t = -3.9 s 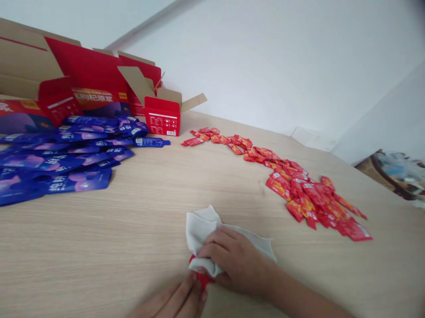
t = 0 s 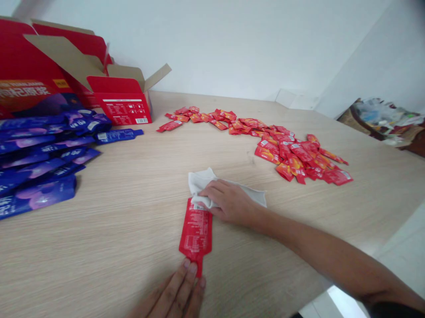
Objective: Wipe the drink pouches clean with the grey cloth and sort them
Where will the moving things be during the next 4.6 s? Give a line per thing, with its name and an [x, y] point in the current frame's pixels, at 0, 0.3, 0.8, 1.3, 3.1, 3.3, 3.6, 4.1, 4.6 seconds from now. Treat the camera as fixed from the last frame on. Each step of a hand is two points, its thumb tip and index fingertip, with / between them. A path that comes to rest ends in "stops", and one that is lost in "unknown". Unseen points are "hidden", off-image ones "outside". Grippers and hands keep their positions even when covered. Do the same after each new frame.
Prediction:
grey cloth: [211, 185] [197, 224] [219, 176] [233, 170] [254, 181] [252, 178] [241, 172] [235, 174] [236, 173]
red drink pouch: [219, 125] [219, 125] [219, 125] [219, 125] [219, 125] [219, 125] [219, 125] [220, 125] [214, 138]
right hand: [207, 207]/[200, 201] [196, 253]/[188, 244] [212, 189]/[208, 182] [222, 170]/[221, 166] [216, 170]/[217, 163] [216, 171]/[215, 162] [219, 178]/[215, 171] [215, 178]/[212, 175] [226, 167]/[222, 164]

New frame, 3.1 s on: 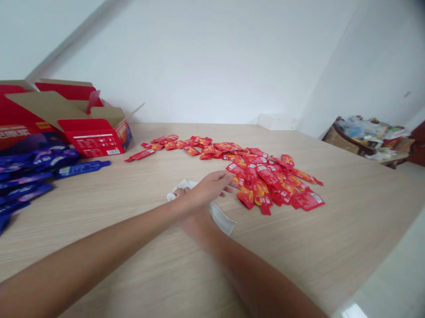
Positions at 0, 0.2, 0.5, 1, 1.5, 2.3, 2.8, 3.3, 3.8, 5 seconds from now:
grey cloth: [214, 212] [211, 209] [196, 204] [187, 207] [181, 207] [178, 209] [175, 211] [165, 215] [146, 214] [131, 206]
red drink pouch: [192, 151] [192, 151] [192, 151] [193, 152] [182, 166] [122, 263] [113, 265] [120, 265] [116, 261] [117, 260]
left hand: [237, 176]/[236, 181] [203, 170]/[204, 178] [182, 164]/[179, 163] [197, 159]/[195, 152] [186, 176]/[186, 168] [110, 306]/[122, 261] outside/[106, 315] outside outside/[114, 317] outside/[117, 312]
right hand: [170, 203]/[174, 195] [169, 204]/[170, 193] [170, 212]/[166, 205] [164, 213]/[161, 209] [170, 201]/[168, 198] [171, 199]/[172, 200] [168, 205]/[170, 203] [155, 215]/[157, 212] [138, 233]/[138, 225] [126, 220]/[126, 217]

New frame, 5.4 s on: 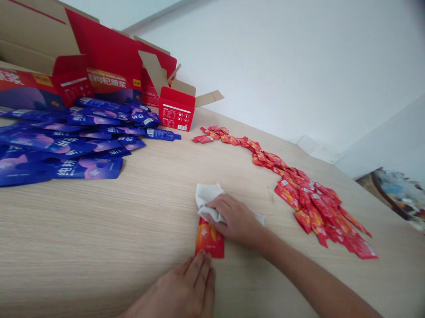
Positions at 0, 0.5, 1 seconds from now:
grey cloth: [214, 202] [213, 203] [212, 221]
red drink pouch: [210, 233] [210, 234] [203, 245]
right hand: [208, 216]/[206, 210] [208, 221]/[204, 212] [207, 249]/[201, 240]

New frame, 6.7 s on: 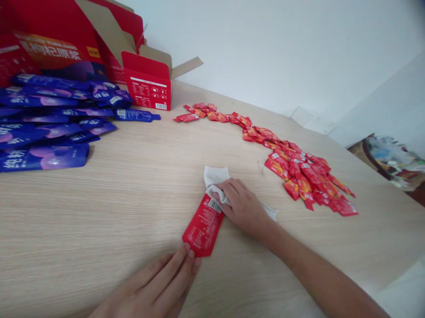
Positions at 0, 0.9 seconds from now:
grey cloth: [220, 186] [245, 178]
right hand: [220, 200]/[213, 192] [243, 176]/[239, 172]

